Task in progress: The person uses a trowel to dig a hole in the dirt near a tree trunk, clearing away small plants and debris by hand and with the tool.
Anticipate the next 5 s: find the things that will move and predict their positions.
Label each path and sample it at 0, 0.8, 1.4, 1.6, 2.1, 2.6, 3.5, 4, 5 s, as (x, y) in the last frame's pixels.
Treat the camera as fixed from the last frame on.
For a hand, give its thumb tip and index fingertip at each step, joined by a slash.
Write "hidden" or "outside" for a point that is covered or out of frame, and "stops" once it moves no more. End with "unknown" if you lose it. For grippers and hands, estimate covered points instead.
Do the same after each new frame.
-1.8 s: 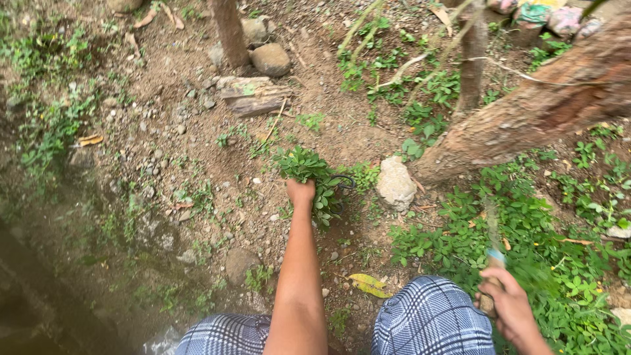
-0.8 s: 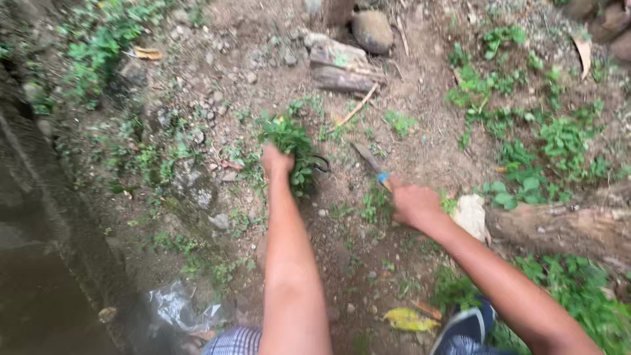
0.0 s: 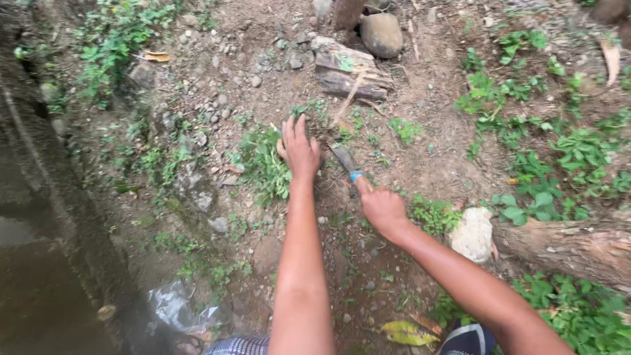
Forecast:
trowel with blue-banded wooden handle: (354, 175) (359, 177) (363, 173) (366, 166) (359, 169) (360, 167) (378, 179) (386, 171) (374, 158)
thin curved stick: (348, 101) (331, 91) (308, 127) (292, 124) (299, 119) stops
left hand: (314, 141)/(301, 117) (334, 141)/(343, 123) (315, 140)/(318, 141) (310, 136)/(312, 135) (318, 137)/(321, 124) (333, 121)/(334, 122) (361, 137)/(359, 122) (358, 131)/(357, 131) (355, 117)/(354, 118)
right hand: (373, 196)/(362, 175) (375, 203)/(360, 183) (377, 195)/(366, 175) (389, 190)/(377, 169) (374, 191)/(368, 177) (377, 193)/(364, 170) (388, 203)/(381, 183) (399, 195)/(391, 175) (389, 181)/(384, 157)

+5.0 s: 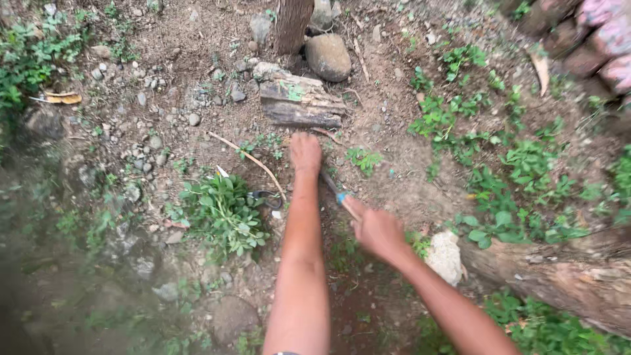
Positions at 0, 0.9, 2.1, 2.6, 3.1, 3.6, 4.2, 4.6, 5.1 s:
trowel with blue-banded wooden handle: (340, 196) (339, 191) (348, 209) (324, 167) (321, 192) (328, 195) (329, 195) (320, 189) (305, 203)
left hand: (313, 141)/(312, 142) (244, 151)/(238, 148) (289, 165)/(287, 161) (273, 168)/(271, 164) (275, 160)/(271, 154) (273, 164)/(270, 159) (270, 167)/(267, 161) (259, 165)/(256, 159) (224, 192)/(218, 186)
right hand: (359, 220)/(350, 193) (351, 211)/(350, 195) (371, 230)/(365, 215) (336, 188)/(330, 168) (334, 215)/(329, 199) (346, 212)/(339, 201) (350, 210)/(348, 203) (335, 211)/(329, 191) (318, 222)/(314, 205)

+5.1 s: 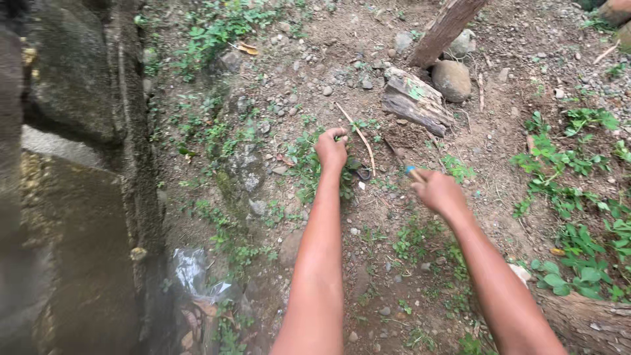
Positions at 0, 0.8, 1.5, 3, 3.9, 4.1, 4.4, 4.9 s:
trowel with blue-banded wooden handle: (409, 169) (393, 173) (401, 154) (383, 151) (396, 142) (391, 148) (398, 151) (408, 155)
left hand: (345, 139)/(343, 133) (285, 128)/(282, 119) (369, 110)/(368, 97) (367, 114)/(371, 114) (376, 114)/(381, 114) (380, 114)/(380, 117) (377, 120)/(376, 122) (371, 116)/(369, 112)
right hand: (414, 186)/(415, 174) (406, 194)/(401, 170) (411, 174)/(406, 159) (396, 174)/(385, 153) (409, 155)/(403, 145) (403, 167)/(397, 152) (408, 171)/(405, 150) (421, 177)/(412, 161)

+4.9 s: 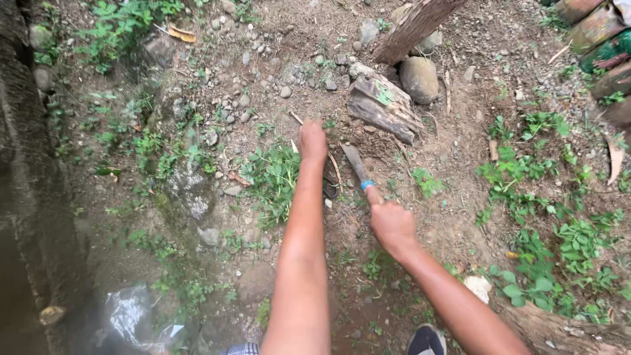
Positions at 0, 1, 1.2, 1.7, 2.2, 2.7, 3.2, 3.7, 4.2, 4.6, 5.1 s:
trowel with blue-banded wooden handle: (366, 182) (367, 173) (369, 174) (397, 198) (358, 208) (363, 208) (364, 202) (351, 206) (390, 186) (377, 190) (369, 191)
thin curved stick: (327, 151) (327, 151) (327, 151) (327, 151) (327, 151) (309, 154) (341, 144) (321, 146) (321, 146) (321, 146) (326, 156)
left hand: (323, 129)/(320, 124) (344, 135)/(357, 128) (338, 144)/(339, 144) (318, 138)/(322, 133) (347, 155)/(349, 157) (333, 151)/(334, 152) (340, 135)/(342, 133) (342, 144)/(341, 146) (319, 142)/(321, 140) (327, 155)/(330, 148) (339, 163)/(326, 169)
right hand: (381, 208)/(370, 188) (381, 191)/(377, 181) (384, 191)/(373, 177) (421, 216)/(397, 202) (366, 228)/(365, 213) (374, 229)/(371, 215) (372, 218)/(373, 210) (361, 238)/(353, 212) (418, 213)/(400, 194) (395, 217)/(391, 191) (384, 216)/(379, 192)

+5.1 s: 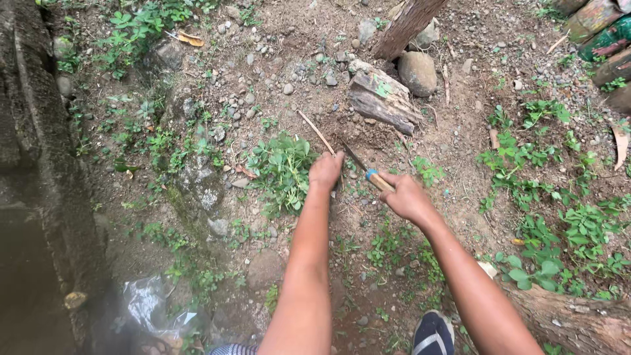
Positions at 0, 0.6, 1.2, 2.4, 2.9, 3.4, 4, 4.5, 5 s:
trowel with blue-banded wooden handle: (370, 174) (378, 179) (368, 167) (355, 191) (331, 166) (335, 185) (352, 186) (338, 169) (331, 186)
thin curved stick: (328, 146) (327, 138) (321, 124) (190, 141) stops
left hand: (341, 152)/(329, 159) (346, 155)/(336, 156) (329, 142)/(331, 140) (292, 144)/(286, 126) (285, 144)/(275, 123) (286, 156)/(273, 134) (294, 158)/(281, 136) (283, 162)/(261, 138) (290, 165)/(253, 144)
right hand: (384, 196)/(379, 174) (395, 200)/(388, 182) (382, 190)/(377, 167) (371, 210)/(369, 207) (343, 195)/(340, 173) (342, 205)/(343, 189) (369, 198)/(362, 192) (341, 181)/(344, 167) (334, 201)/(337, 194)

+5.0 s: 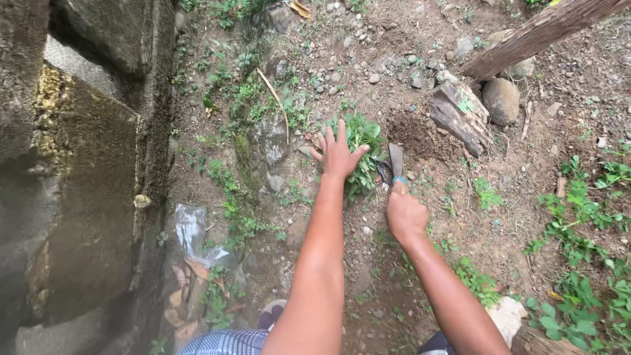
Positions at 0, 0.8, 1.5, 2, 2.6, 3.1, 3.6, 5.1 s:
trowel with blue-banded wooden handle: (398, 179) (404, 181) (412, 179) (457, 170) (433, 176) (420, 183) (447, 181) (471, 165)
bunch of leafy green cuttings: (352, 154) (358, 187) (364, 175) (360, 170) stops
left hand: (367, 149)/(339, 121) (372, 177)/(365, 173) (391, 157)/(384, 135) (403, 163)/(401, 137) (402, 162)/(399, 137) (404, 169)/(403, 137) (394, 161)/(390, 132) (399, 152)/(408, 129)
right hand: (397, 194)/(401, 189) (408, 192)/(408, 188) (412, 196)/(414, 185) (464, 189)/(465, 174) (438, 195)/(439, 192) (425, 198)/(419, 183) (460, 202)/(450, 188) (474, 183)/(474, 171)

